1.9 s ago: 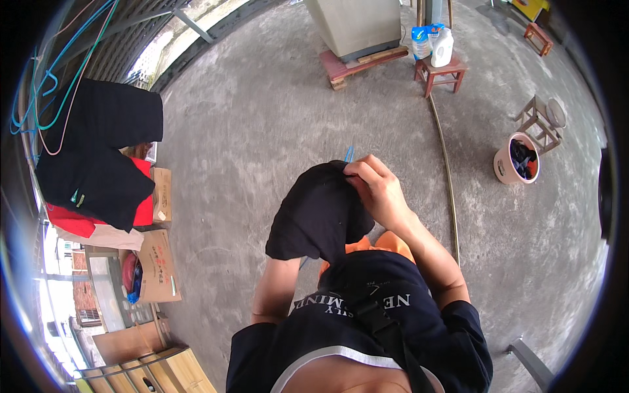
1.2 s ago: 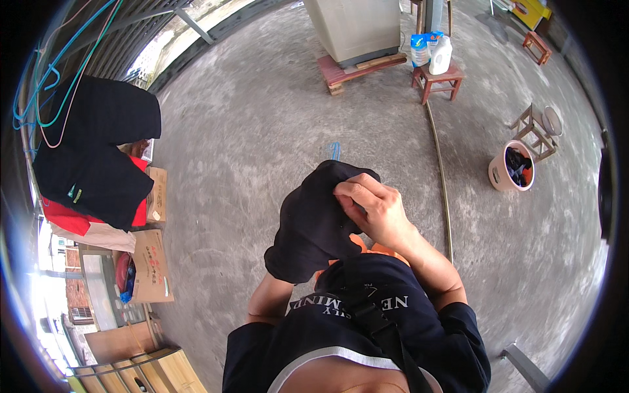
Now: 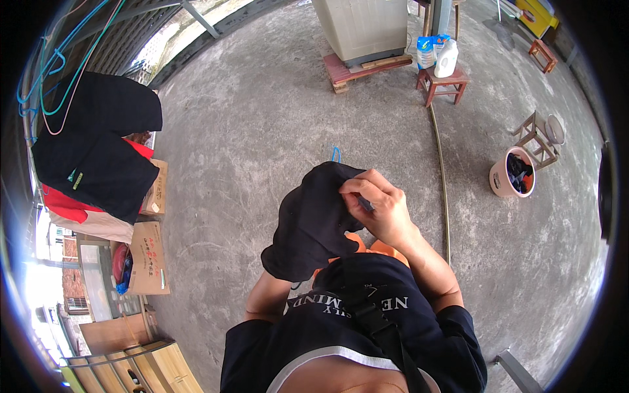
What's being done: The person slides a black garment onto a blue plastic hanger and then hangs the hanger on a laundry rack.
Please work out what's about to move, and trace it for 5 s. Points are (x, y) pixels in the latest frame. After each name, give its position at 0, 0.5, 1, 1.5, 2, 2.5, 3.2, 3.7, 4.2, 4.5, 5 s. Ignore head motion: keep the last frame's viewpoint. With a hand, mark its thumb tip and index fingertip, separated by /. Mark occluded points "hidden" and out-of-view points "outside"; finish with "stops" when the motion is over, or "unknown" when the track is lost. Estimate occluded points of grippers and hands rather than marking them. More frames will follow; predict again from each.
black garment: (313, 221) (309, 216) (307, 217) (307, 212) (303, 220) (303, 227) (299, 226) (303, 230) (307, 232) (307, 229) (301, 212)
blue plastic hanger: (335, 155) (313, 150) (316, 153) (303, 149) (288, 160) (291, 169) (274, 176) (283, 178) (287, 180) (283, 180) (260, 176)
left hand: (350, 225)/(358, 194) (346, 212)/(348, 182) (346, 210)/(344, 186) (344, 204)/(341, 184) (339, 209)/(333, 194) (348, 213)/(340, 206) (343, 214)/(333, 203) (346, 214)/(339, 207) (348, 216)/(340, 211) (339, 212)/(332, 207) (330, 197)/(322, 193)
right hand: (348, 194)/(345, 189) (406, 178)/(408, 180) (349, 190)/(344, 182) (361, 184)/(353, 179) (359, 198)/(360, 199) (328, 220)/(323, 214) (332, 218)/(328, 213) (331, 219)/(330, 215) (343, 215)/(334, 212) (387, 182)/(389, 186) (353, 221)/(346, 217)

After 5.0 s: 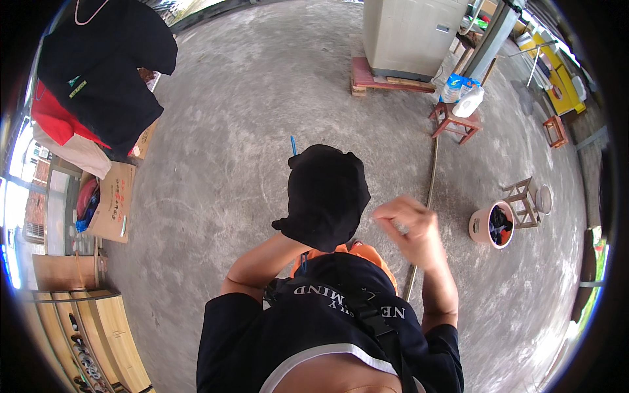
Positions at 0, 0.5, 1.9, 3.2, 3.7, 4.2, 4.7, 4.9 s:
black garment: (325, 196) (326, 192) (328, 196) (361, 190) (349, 191) (345, 187) (347, 179) (345, 178)
blue plastic hanger: (294, 146) (315, 157) (316, 154) hidden hidden hidden (353, 228) (355, 227)
left hand: (360, 191)/(353, 184) (358, 200)/(362, 185) (361, 196)/(361, 188) (397, 230)/(393, 203) (379, 225)/(395, 200) (374, 218)/(388, 200) (382, 216)/(397, 185) (385, 199)/(386, 162)
right hand: (379, 221)/(378, 216) (335, 245)/(326, 232) (347, 230)/(344, 224) (392, 212)/(398, 214) (380, 217)/(385, 209) (399, 203)/(403, 199) (376, 197)/(384, 192) (372, 197)/(379, 188)

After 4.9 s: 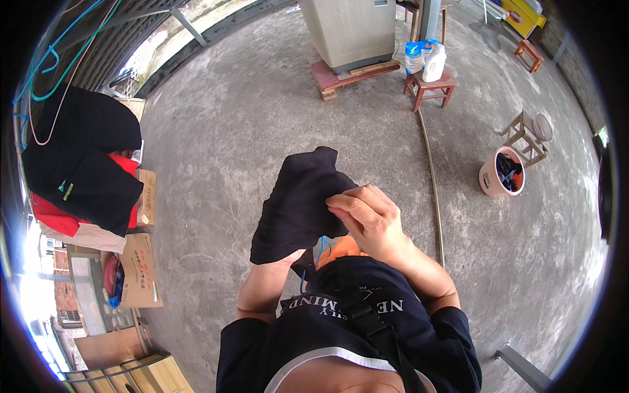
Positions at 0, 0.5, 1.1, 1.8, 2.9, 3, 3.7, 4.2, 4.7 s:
black garment: (298, 204) (296, 210) (267, 205) (265, 215) (324, 195) (322, 198) (306, 201) stops
blue plastic hanger: (321, 246) (313, 257) (301, 250) (348, 167) (377, 220) (368, 217) (360, 150) (350, 142) (347, 182)
left hand: (342, 210)/(332, 174) (336, 211)/(340, 181) (208, 211)/(225, 190) (178, 230)/(186, 206) (354, 201)/(348, 180) (351, 204)/(343, 179) (342, 202)/(343, 168) (332, 199)/(327, 164) (332, 195)/(316, 163)
right hand: (334, 211)/(333, 201) (370, 204)/(370, 201) (355, 231)/(348, 218) (298, 241)/(287, 227) (377, 179)/(384, 168) (368, 201)/(372, 193) (348, 210)/(348, 200) (345, 200)/(346, 191) (345, 200)/(345, 194)

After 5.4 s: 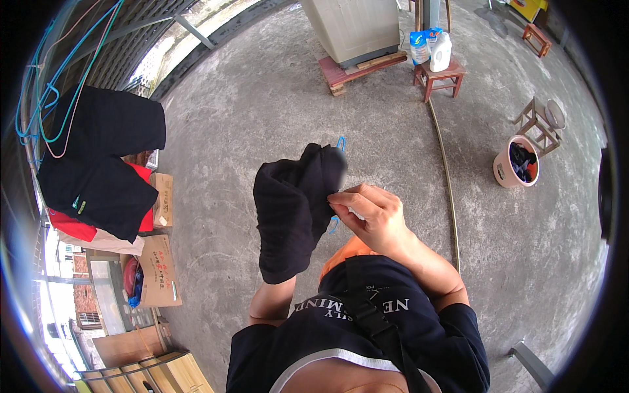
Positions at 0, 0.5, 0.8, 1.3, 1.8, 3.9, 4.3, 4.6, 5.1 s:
black garment: (294, 208) (296, 208) (296, 208) (296, 207) (286, 201) (337, 211) (324, 240) (322, 238) (319, 239)
blue plastic hanger: (340, 147) (345, 149) (344, 147) (346, 151) (334, 213) (236, 188) (240, 233) (307, 197) (292, 197)
left hand: (322, 204)/(306, 166) (327, 202)/(323, 169) (321, 200)/(305, 168) (329, 201)/(321, 171) (301, 188)/(278, 169) (345, 184)/(359, 173) (340, 191)/(353, 175) (336, 198)/(348, 178) (317, 203)/(330, 183)
right hand: (339, 205)/(338, 201) (344, 206)/(343, 202) (339, 203)/(338, 198) (345, 200)/(342, 197) (382, 195)/(395, 198) (339, 174)/(305, 174) (316, 205)/(290, 185) (394, 199)/(392, 186) (377, 232)/(381, 226)

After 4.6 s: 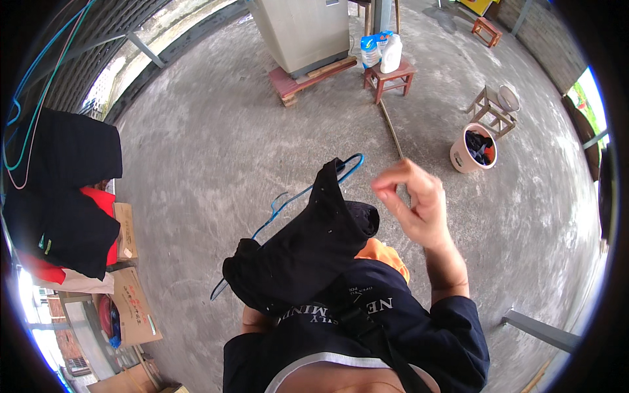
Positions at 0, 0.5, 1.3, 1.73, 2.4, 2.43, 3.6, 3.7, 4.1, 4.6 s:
black garment: (303, 248) (301, 250) (308, 259) (305, 261) (300, 267) (300, 267) (302, 264) (304, 262) (302, 250) (308, 254)
blue plastic hanger: (282, 208) (266, 210) (279, 226) (286, 231) (276, 231) (276, 231) (288, 239) (287, 238) (279, 223) (291, 226)
left hand: (312, 206)/(320, 185) (294, 213)/(303, 192) (318, 228)/(323, 194) (317, 223)/(321, 193) (313, 224)/(315, 200) (313, 224)/(316, 199) (316, 220)/(317, 208) (314, 220)/(314, 207) (297, 216)/(303, 197) (314, 209)/(330, 201)
right hand: (377, 197)/(376, 185) (358, 233)/(362, 227) (346, 209)/(351, 211) (340, 209)/(342, 200) (333, 205)/(330, 201) (333, 204)/(330, 200) (333, 213)/(331, 205) (339, 210)/(337, 205) (382, 182)/(389, 189) (330, 206)/(326, 194)

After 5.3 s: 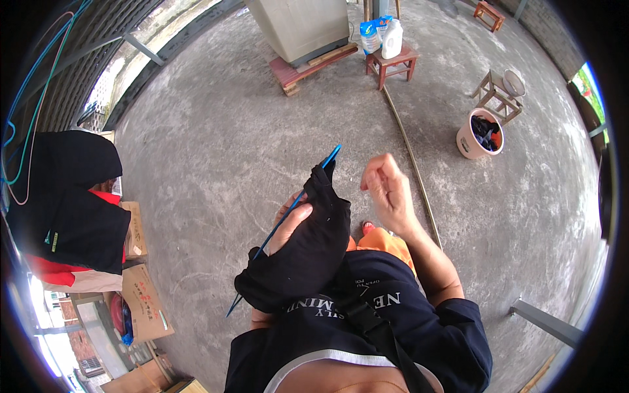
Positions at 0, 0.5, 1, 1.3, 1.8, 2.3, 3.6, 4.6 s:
left hand: (308, 207)/(317, 195) (303, 205)/(315, 189) (298, 205)/(311, 188) (298, 204)/(311, 189) (322, 208)/(340, 196) (317, 208)/(336, 200) (313, 206)/(320, 202) (318, 211)/(327, 204)
right hand: (368, 173)/(367, 177) (338, 204)/(337, 198) (351, 202)/(351, 206) (336, 200)/(337, 193) (345, 192)/(342, 198) (345, 190)/(344, 193) (339, 198)/(337, 189) (341, 201)/(339, 197)

